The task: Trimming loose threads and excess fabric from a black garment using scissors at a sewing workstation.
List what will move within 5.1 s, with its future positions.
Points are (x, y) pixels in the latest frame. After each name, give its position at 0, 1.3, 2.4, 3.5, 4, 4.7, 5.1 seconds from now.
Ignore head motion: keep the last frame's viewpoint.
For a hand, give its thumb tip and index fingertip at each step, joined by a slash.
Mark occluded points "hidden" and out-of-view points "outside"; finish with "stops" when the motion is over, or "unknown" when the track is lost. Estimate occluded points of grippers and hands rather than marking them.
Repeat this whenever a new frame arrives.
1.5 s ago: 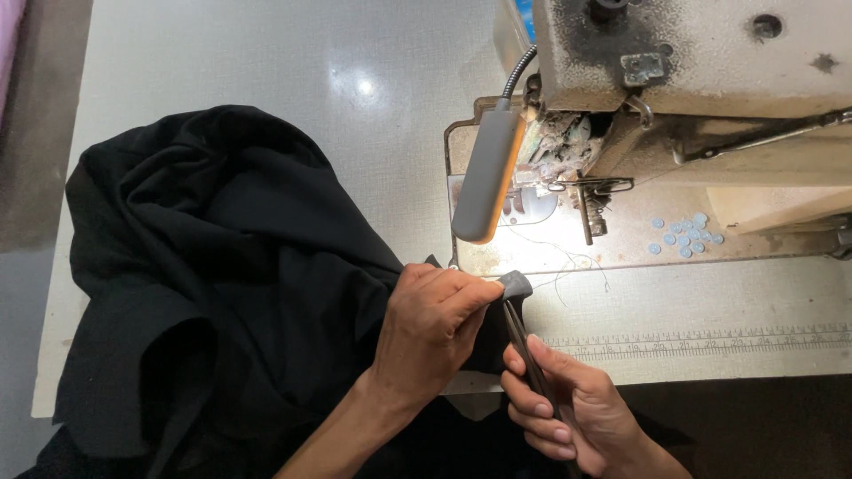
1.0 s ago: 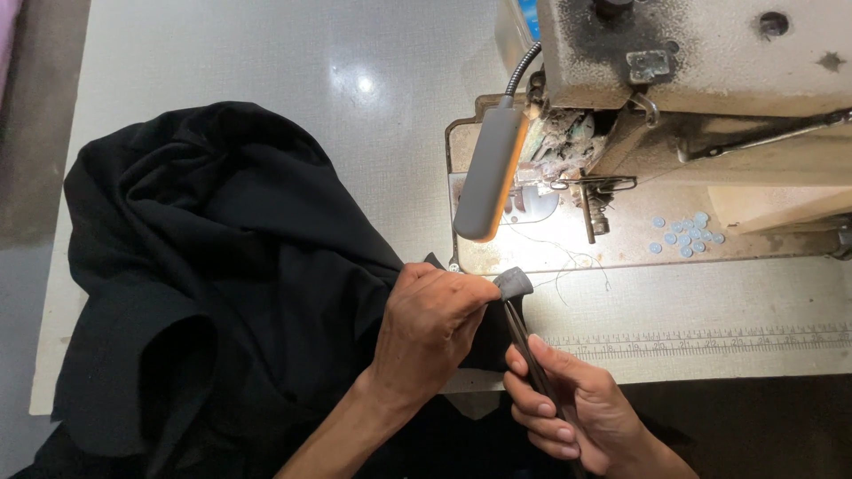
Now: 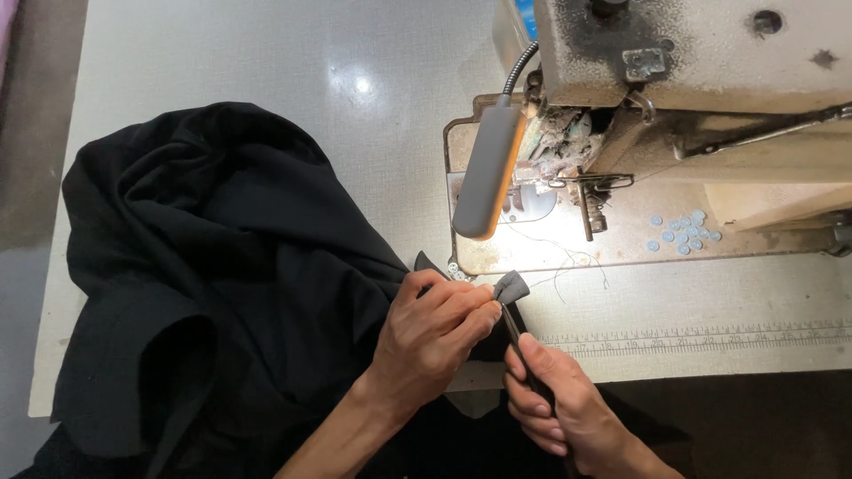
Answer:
left hand: (488, 304)/(492, 314) (485, 272)/(488, 262) (488, 290)/(497, 283) (483, 307)/(492, 273) (485, 298)/(479, 270) (485, 300)/(485, 284) (480, 297)/(483, 296)
right hand: (524, 334)/(518, 377) (535, 327)/(520, 365) (525, 322)/(514, 358) (531, 334)/(518, 370) stops

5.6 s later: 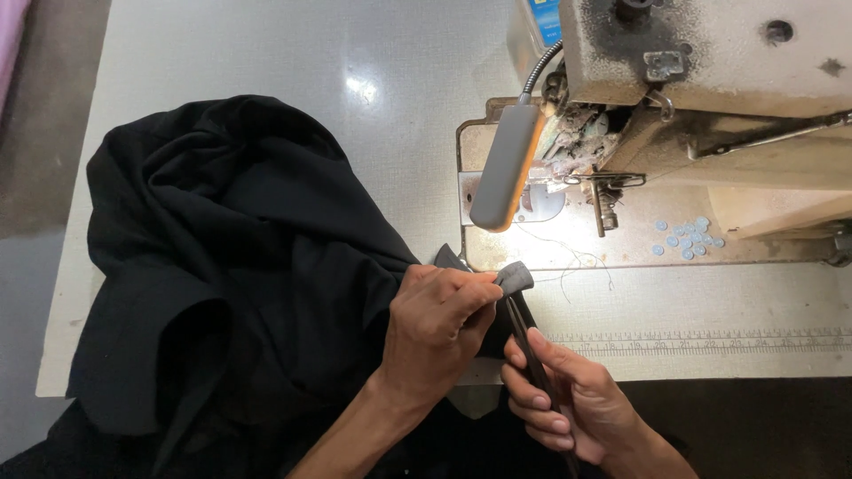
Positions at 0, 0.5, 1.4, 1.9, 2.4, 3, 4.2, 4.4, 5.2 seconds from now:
left hand: (489, 290)/(495, 294) (491, 291)/(494, 305) (493, 299)/(498, 310) (489, 289)/(495, 297) (490, 294)/(494, 298) (487, 274)/(475, 248) (489, 281)/(497, 270) (493, 292)/(505, 275) (492, 285)/(482, 310)
right hand: (533, 332)/(521, 366) (530, 329)/(518, 367) (529, 327)/(516, 366) (529, 326)/(516, 366) (525, 322)/(513, 369) (542, 343)/(519, 374) (526, 318)/(513, 351) stops

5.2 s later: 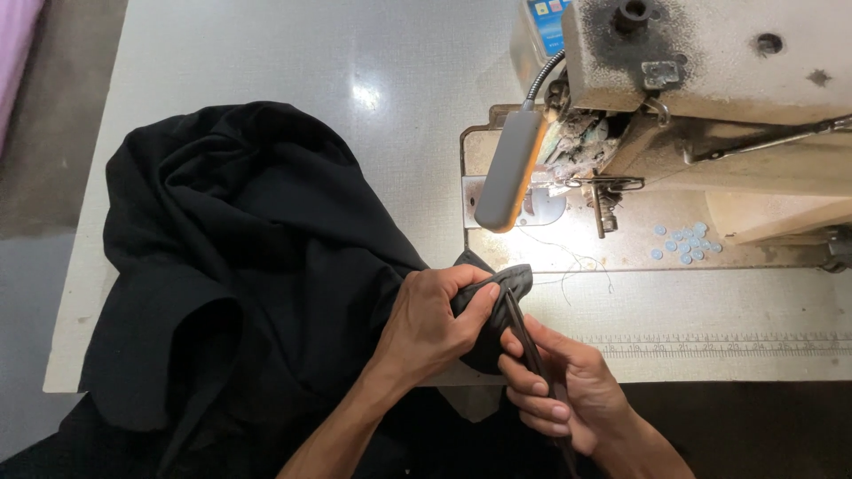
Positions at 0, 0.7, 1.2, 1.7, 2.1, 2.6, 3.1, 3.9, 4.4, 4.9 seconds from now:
black shirt: (268, 287) (267, 287) (269, 289) (268, 289) (268, 288) (276, 283) (289, 288) stops
large tailor's scissors: (539, 370) (535, 369) (537, 383) (536, 377) (535, 376) (516, 370) (537, 413) (531, 414) (536, 409) (531, 404)
left hand: (494, 286)/(485, 311) (494, 295)/(496, 301) (496, 293)/(503, 294) (501, 299)/(504, 309) (502, 302)/(507, 308) (449, 338)/(449, 321) (486, 332)/(476, 352) (506, 320)/(481, 355) (499, 321)/(495, 339) (501, 320)/(499, 338)
right hand: (527, 316)/(517, 353) (522, 317)/(515, 360) (528, 332)/(519, 371) (527, 323)/(518, 366) (527, 320)/(517, 366) (507, 321)/(487, 346) (528, 368)/(514, 408) (528, 360)/(509, 398) stops

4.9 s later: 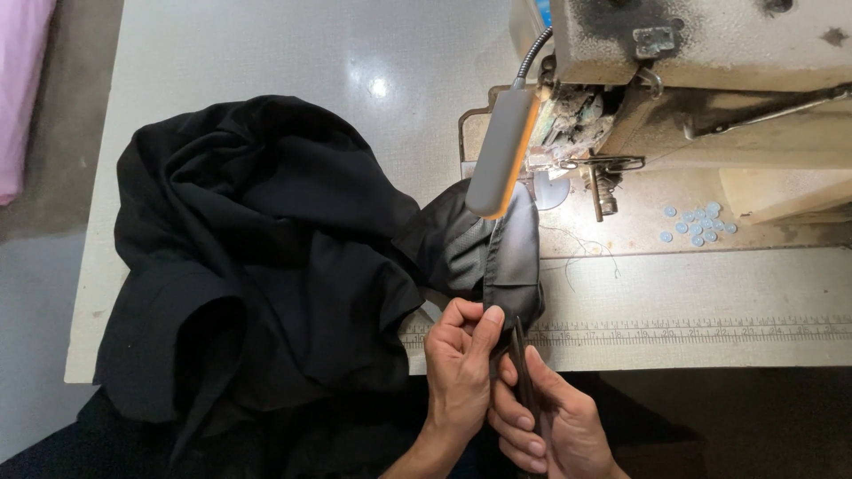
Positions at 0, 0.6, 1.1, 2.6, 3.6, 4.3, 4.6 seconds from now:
black shirt: (280, 277) (277, 277) (276, 276) (282, 276) (294, 311) (87, 361) (194, 299)
large tailor's scissors: (527, 394) (532, 389) (528, 387) (575, 369) (726, 258) stops
left hand: (497, 309)/(495, 327) (500, 306)/(496, 324) (503, 311)/(496, 327) (432, 312)/(424, 296) (239, 424)/(105, 442) outside outside
right hand: (529, 346)/(506, 381) (531, 342)/(510, 374) (530, 339)/(507, 372) (580, 312)/(532, 344) (473, 404)/(490, 391) (248, 364)/(230, 277) (371, 460)/(396, 399)

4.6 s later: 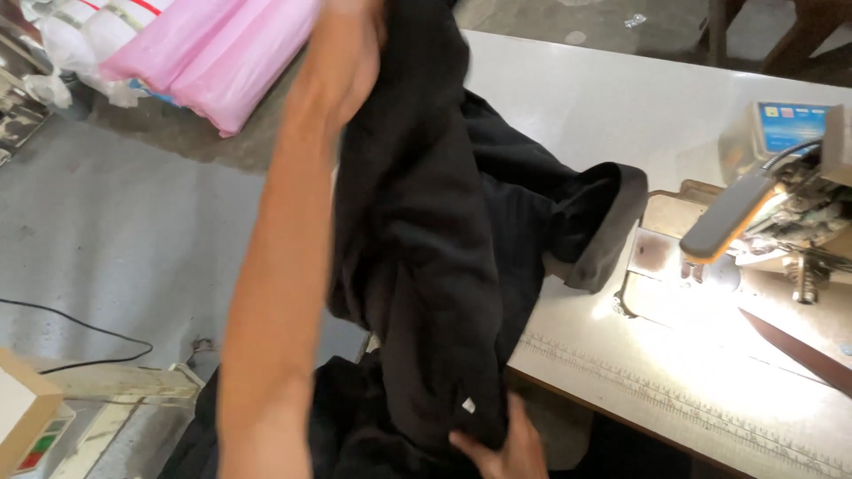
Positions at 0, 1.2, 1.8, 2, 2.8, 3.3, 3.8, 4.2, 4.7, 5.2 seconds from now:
black shirt: (433, 233) (498, 205) (504, 205) (502, 206) (522, 200) (519, 200) (518, 202) (516, 199) (482, 191) (488, 189)
left hand: outside (596, 239)/(545, 186) (632, 300)/(657, 260) (626, 300)/(656, 270) (619, 289)/(619, 304) (614, 288)/(616, 301) (611, 289)/(617, 300) (669, 414)/(668, 406) (599, 421)/(623, 412) (665, 320)/(664, 306)
right hand: (456, 435)/(491, 398) (638, 380)/(642, 317) (676, 371)/(693, 339) (677, 376)/(693, 344) (730, 391)/(709, 366) (732, 384)/(710, 363) (724, 369)/(720, 363) (733, 376)/(715, 370) (662, 385)/(633, 366) (717, 353)/(716, 327)

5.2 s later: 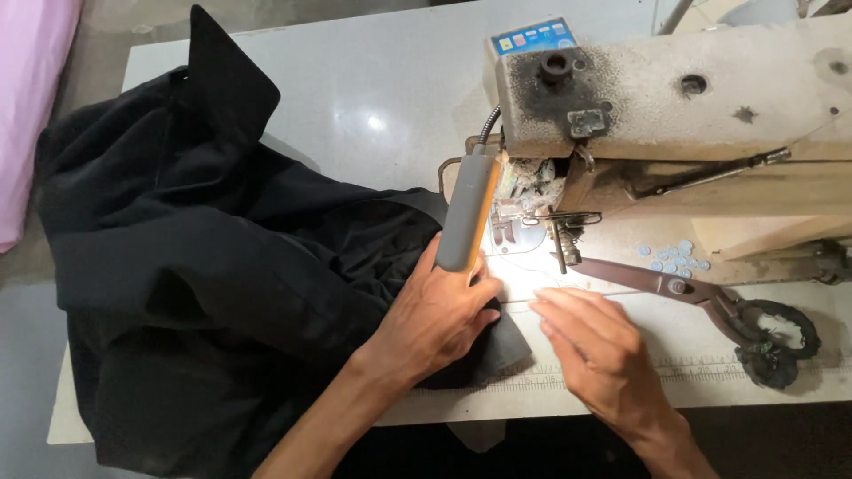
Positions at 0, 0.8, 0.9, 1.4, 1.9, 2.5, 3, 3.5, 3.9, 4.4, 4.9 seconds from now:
black shirt: (226, 266) (215, 242) (217, 241) (218, 229) (218, 230) (225, 233) (228, 227) (226, 232) (226, 229) (230, 227) (235, 223)
left hand: (489, 310)/(480, 300) (496, 257)/(456, 266) (491, 259)/(457, 263) (468, 223)/(472, 206) (468, 203)/(477, 168) (517, 267)/(491, 230) (479, 241)/(473, 244) (488, 261)/(477, 231) (457, 215)/(456, 218) (467, 250)/(482, 232) (481, 262)/(485, 229)
right hand: (542, 324)/(530, 301) (531, 288)/(536, 290) (527, 290)/(524, 284) (510, 263)/(512, 259) (512, 257)/(509, 255) (524, 254)/(524, 243) (530, 253)/(527, 250) (527, 255)/(528, 252) (525, 253)/(523, 255) (523, 253)/(519, 254) (525, 253)/(527, 255)

